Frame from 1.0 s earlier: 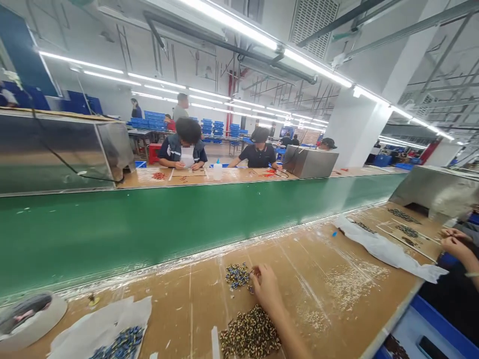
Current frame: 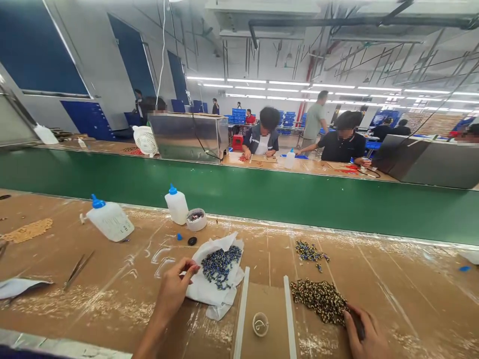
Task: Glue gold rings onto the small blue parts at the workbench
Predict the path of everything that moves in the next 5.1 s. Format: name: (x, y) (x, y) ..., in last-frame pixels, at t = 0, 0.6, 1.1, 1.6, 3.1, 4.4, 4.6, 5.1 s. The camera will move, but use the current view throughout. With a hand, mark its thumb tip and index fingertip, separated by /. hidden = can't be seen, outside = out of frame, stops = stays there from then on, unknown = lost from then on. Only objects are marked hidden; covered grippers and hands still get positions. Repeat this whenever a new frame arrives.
thin glue applicator stick: (260, 324) (260, 324) (260, 324) (260, 324) (270, 322) (265, 344) (276, 322) (267, 319)
small blue part: (198, 268) (224, 314) (243, 329) (247, 333) (260, 347) (261, 353) (262, 355) (260, 347)
left hand: (202, 265)/(199, 270) (225, 316)/(227, 311) (243, 331)/(242, 330) (248, 336)/(248, 338) (259, 350)/(260, 352) (263, 356)/(263, 358) (262, 356)/(262, 358) (258, 346)/(260, 349)
right hand: (346, 316)/(348, 309) (353, 322)/(356, 318) unknown

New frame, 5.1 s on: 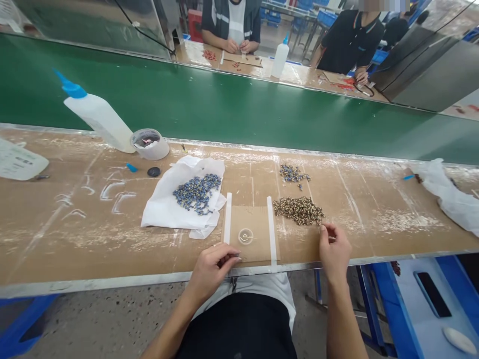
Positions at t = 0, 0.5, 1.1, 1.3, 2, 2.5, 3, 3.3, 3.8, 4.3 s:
small blue part: (239, 256) (238, 259) (258, 254) (257, 255) (249, 262) (249, 259) (252, 267) (252, 275) (245, 269) hidden
small gold ring: hidden (316, 225) (266, 255) (262, 254) (252, 261) (252, 257) (255, 264) (255, 272) (246, 266) hidden
left hand: (238, 257)/(239, 257) (237, 260)/(239, 261) (256, 257)/(265, 255) (255, 257)/(261, 257) (243, 257)/(243, 270) (245, 259)/(249, 260) (244, 266)/(249, 275) (243, 272)/(244, 286) (236, 271)/(241, 280) (202, 209)/(201, 200)
right hand: (321, 227)/(319, 225) (316, 226)/(317, 227) (271, 255)/(270, 255) (265, 257)/(263, 258) (255, 263)/(260, 276) (255, 262)/(256, 266) (258, 268)/(257, 271) (256, 278)/(257, 288) (249, 270)/(249, 278) (289, 220)/(288, 222)

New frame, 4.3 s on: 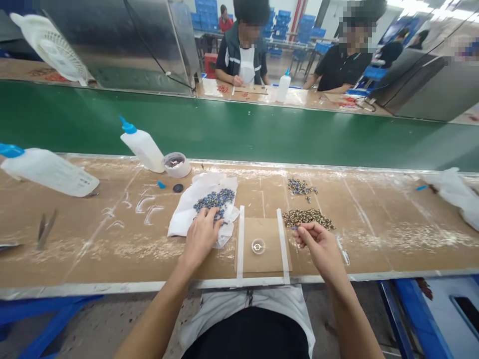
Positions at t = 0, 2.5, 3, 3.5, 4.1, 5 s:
thin glue applicator stick: (258, 246) (258, 246) (258, 246) (258, 246) (260, 247) (268, 255)
small blue part: hidden hidden (240, 260) (242, 254) (242, 253) (252, 264)

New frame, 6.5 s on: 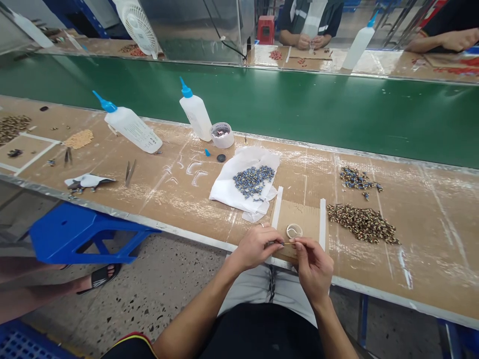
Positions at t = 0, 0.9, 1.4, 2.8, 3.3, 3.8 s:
thin glue applicator stick: (288, 242) (295, 227) (295, 227) hidden hidden hidden
small blue part: (283, 243) (281, 236) (277, 231) (325, 213) (334, 229) (323, 226)
small gold ring: hidden hidden hidden (331, 212) (338, 228) (329, 225)
left hand: (284, 246)/(284, 249) (279, 236)/(281, 236) (277, 232)/(275, 233) (325, 212)/(327, 220) (324, 224)/(327, 242) (319, 229)/(321, 233)
right hand: (299, 247)/(295, 244) (404, 251)/(400, 246) (379, 240)/(371, 236) (339, 217)/(338, 222) (341, 230)/(349, 248) (337, 232)/(331, 237)

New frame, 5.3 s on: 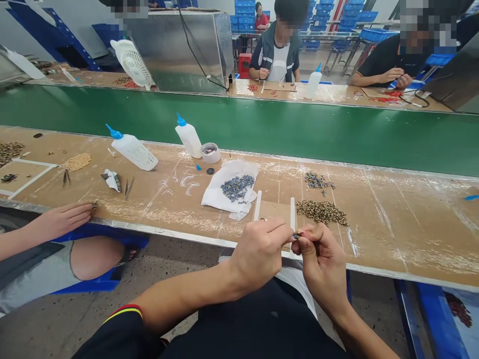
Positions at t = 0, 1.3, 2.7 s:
small blue part: (295, 235) (288, 224) (288, 208)
small gold ring: (298, 235) (292, 223) (290, 207)
left hand: (288, 233)/(288, 249) (291, 215)/(282, 242) (275, 201)/(280, 215)
right hand: (301, 238)/(301, 246) (292, 226)/(287, 220) (291, 210)/(296, 220)

